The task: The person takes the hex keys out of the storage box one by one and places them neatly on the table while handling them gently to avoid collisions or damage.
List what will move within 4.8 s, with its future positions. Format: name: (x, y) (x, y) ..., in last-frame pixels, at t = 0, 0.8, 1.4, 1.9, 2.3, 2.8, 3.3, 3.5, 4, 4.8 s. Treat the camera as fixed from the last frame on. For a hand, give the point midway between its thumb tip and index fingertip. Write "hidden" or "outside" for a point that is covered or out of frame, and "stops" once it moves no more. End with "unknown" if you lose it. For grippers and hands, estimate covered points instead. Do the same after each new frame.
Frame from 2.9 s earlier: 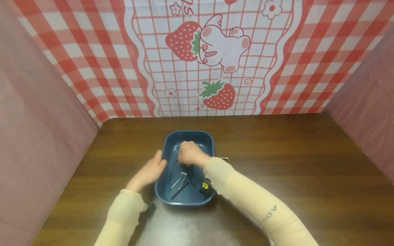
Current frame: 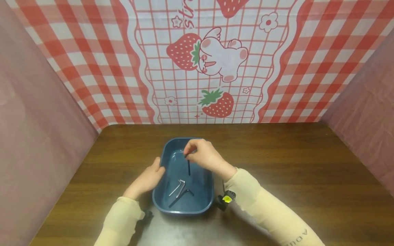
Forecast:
black hex key: (188, 165) (197, 161) (204, 157) (215, 155) (221, 155) (230, 160) (233, 165) (233, 167) (233, 171) (232, 171)
right hand: (190, 155) (198, 149) (205, 146) (215, 145) (223, 145) (231, 151) (233, 155) (233, 157) (231, 161) (232, 163)

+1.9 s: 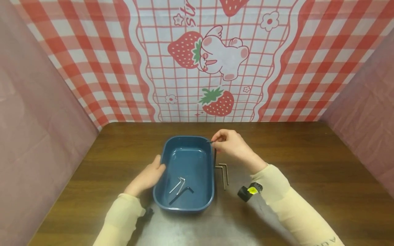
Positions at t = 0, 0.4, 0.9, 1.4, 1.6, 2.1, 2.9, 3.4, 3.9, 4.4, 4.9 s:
black hex key: (215, 153) (221, 152) (230, 157) (233, 163) (233, 165) (233, 168) stops
right hand: (216, 143) (224, 144) (232, 149) (233, 153) (233, 155) (231, 160) stops

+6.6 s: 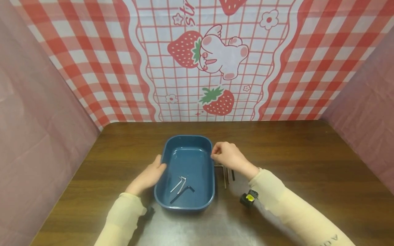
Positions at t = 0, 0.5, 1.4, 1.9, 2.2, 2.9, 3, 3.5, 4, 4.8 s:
black hex key: (180, 193) (180, 193) (180, 193) (180, 193) (180, 193) (180, 193) (180, 193) (181, 190) (182, 190) (187, 186)
right hand: (216, 155) (207, 155) (196, 168) (195, 180) (194, 185) (195, 185) (195, 185) (193, 183) (190, 184) (190, 180)

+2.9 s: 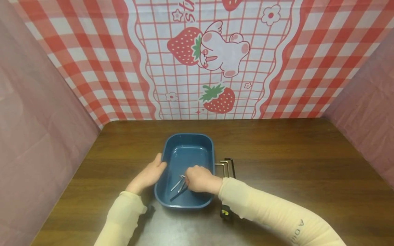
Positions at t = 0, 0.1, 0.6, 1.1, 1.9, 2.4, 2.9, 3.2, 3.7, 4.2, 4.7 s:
black hex key: (180, 192) (180, 192) (181, 189) (183, 188) (187, 185) (190, 185) (190, 185) (191, 185) (192, 179) (196, 173) (201, 169)
right hand: (195, 184) (195, 184) (194, 182) (190, 183) (191, 179) (192, 179) (195, 181) (193, 180) (193, 176) (196, 167) (203, 160)

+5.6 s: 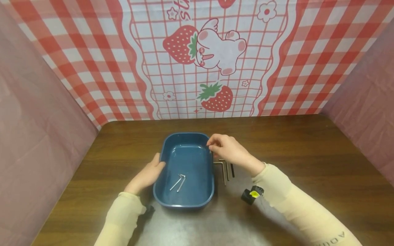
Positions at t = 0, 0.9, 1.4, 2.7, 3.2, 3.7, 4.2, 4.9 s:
black hex key: (213, 154) (227, 153) (231, 155) (236, 162) stops
right hand: (212, 147) (226, 144) (231, 147) (236, 152) stops

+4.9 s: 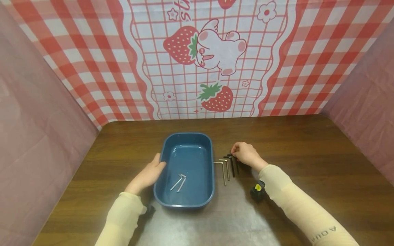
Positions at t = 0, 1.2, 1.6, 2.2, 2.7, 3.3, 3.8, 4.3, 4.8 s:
right hand: (235, 153) (236, 150) (232, 148) (216, 145) (195, 159) (190, 176) stops

